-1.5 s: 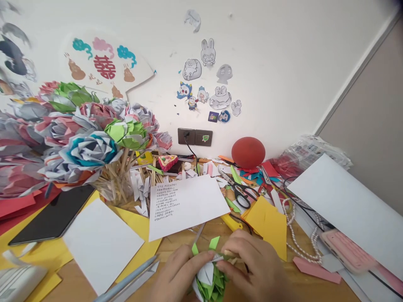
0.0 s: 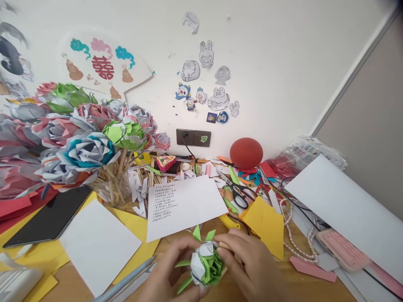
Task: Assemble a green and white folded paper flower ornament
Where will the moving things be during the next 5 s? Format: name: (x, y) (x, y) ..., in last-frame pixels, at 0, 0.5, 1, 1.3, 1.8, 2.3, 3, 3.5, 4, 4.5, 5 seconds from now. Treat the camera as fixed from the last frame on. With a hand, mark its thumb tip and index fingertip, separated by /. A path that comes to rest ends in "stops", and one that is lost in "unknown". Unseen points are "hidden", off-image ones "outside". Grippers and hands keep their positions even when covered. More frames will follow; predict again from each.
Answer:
green and white paper flower: (207, 265) (210, 263) (206, 272) (207, 273) (206, 273) (207, 275) (208, 276) (208, 275) (209, 272) (206, 270) (205, 289)
left hand: (205, 280)/(202, 252) (197, 265)/(206, 238) (198, 256)/(206, 245) (198, 258)/(205, 247) (198, 258)/(204, 245) (199, 259)/(205, 247) (201, 260)/(206, 248) (199, 260)/(206, 248) (200, 258)/(208, 245) (200, 250)/(203, 243) (202, 257)/(209, 272)
right hand: (221, 248)/(214, 247) (226, 251)/(217, 249) (219, 261)/(211, 257) (221, 262)/(213, 262) (219, 260)/(216, 264) (223, 266)/(215, 265) (219, 258)/(217, 257) (221, 262)/(217, 261) (229, 258)/(215, 236) (224, 252)/(217, 252) (216, 274)/(211, 270)

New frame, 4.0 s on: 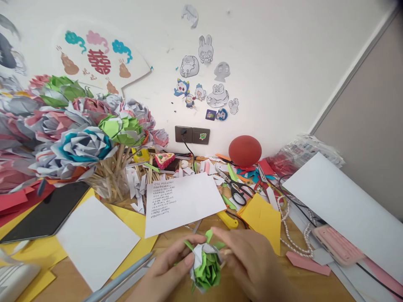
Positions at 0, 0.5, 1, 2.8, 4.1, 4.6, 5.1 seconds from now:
green and white paper flower: (206, 266) (203, 265) (202, 283) (199, 290) (200, 285) stops
left hand: (197, 253)/(206, 240) (197, 245)/(201, 239) (200, 252)/(206, 267) unknown
right hand: (226, 253)/(213, 231) (222, 247)/(214, 247) (213, 268)/(208, 264) (214, 272)/(207, 271) (214, 267)/(208, 269) (215, 273)/(207, 274) (216, 267)/(213, 267)

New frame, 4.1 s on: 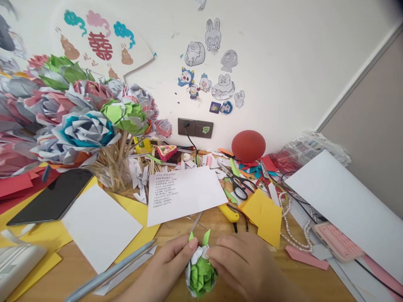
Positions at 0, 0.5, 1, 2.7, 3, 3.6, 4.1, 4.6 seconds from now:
green and white paper flower: (201, 273) (201, 275) (201, 272) (204, 275) (202, 275) (205, 276) (204, 252) (215, 265)
thin wooden stick: hidden hidden hidden (225, 246) (226, 243) (229, 237) (235, 220) (234, 222)
right hand: (216, 257)/(209, 258) (217, 263)/(208, 263) (218, 256)/(215, 257) (210, 250)/(215, 262) (213, 261)/(211, 265) (210, 252)/(215, 249) (219, 228)/(217, 226) (217, 237)/(220, 236)

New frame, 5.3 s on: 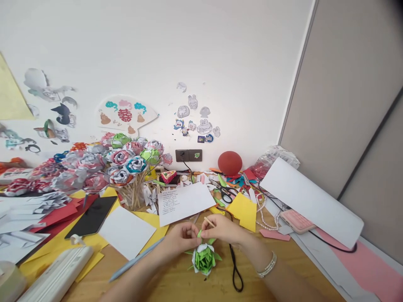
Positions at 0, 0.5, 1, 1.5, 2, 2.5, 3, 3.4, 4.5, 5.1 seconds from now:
green and white paper flower: (203, 258) (203, 257) (205, 255) (207, 254) (205, 254) (196, 229) (196, 234) (194, 233) (187, 229) (193, 225)
thin wooden stick: (210, 222) (210, 224) (209, 224) (211, 224) (210, 225) (215, 214) (214, 217) (209, 220) hidden hidden
left hand: (205, 240)/(199, 238) (204, 240)/(198, 237) (204, 241)/(193, 241) (201, 244)/(196, 241) (198, 239)/(196, 242) (208, 245)/(190, 208) (203, 241)/(195, 210) (197, 238)/(194, 211) (194, 233)/(188, 208) (198, 236)/(188, 199)
right hand: (199, 236)/(202, 234) (202, 243)/(201, 236) (200, 241)/(202, 237) (202, 239)/(203, 236) (203, 238)/(202, 236) (202, 216)/(207, 218) (203, 224)/(202, 223) (205, 225)/(198, 225) (204, 238)/(189, 214) (202, 223)/(194, 213)

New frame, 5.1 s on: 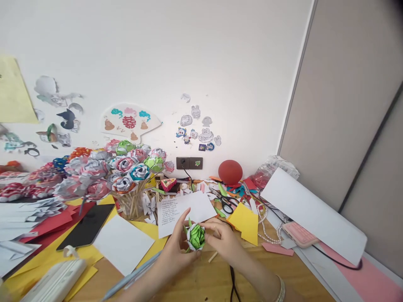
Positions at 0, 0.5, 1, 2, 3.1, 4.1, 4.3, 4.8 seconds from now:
green and white paper flower: (195, 237) (198, 239) (198, 241) stops
thin wooden stick: hidden (214, 230) hidden hidden (212, 240) (219, 239) stops
left hand: (199, 249)/(190, 208) (197, 254)/(200, 225) (196, 253)/(201, 228) (196, 256)/(202, 229) (196, 253)/(204, 231) stops
right hand: (204, 235)/(195, 224) (208, 229)/(200, 229) (209, 230)/(201, 229) (208, 235)/(200, 226) (208, 234)/(208, 237) (209, 233)/(207, 234) (209, 233)/(206, 233) (208, 232)/(209, 237)

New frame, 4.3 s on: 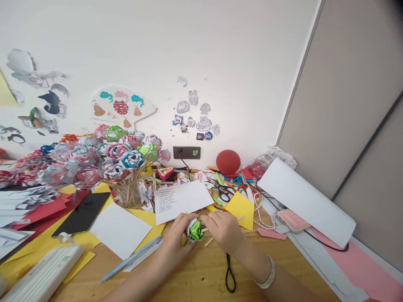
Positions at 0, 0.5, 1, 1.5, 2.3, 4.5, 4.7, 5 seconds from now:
green and white paper flower: (196, 230) (196, 230) (196, 230) (195, 228) (192, 228) (186, 217) (188, 220) (189, 224)
thin wooden stick: (215, 226) (215, 225) (215, 226) (211, 220) (210, 226) (214, 217) stops
yellow hot glue gun: hidden hidden hidden hidden hidden (223, 198) (220, 214) (216, 223)
left hand: (192, 238)/(201, 219) (193, 239)/(201, 219) (192, 240)/(201, 220) (193, 238)/(200, 218) (192, 235)/(196, 213) (191, 221)/(186, 209) (191, 228)/(187, 209) (191, 233)/(191, 209)
right hand: (205, 220)/(202, 220) (204, 219)/(205, 224) (204, 220)/(203, 223) (205, 217)/(203, 218) (204, 223)/(195, 222) (220, 200)/(216, 196) (215, 221)/(210, 212) (218, 219)/(216, 227)

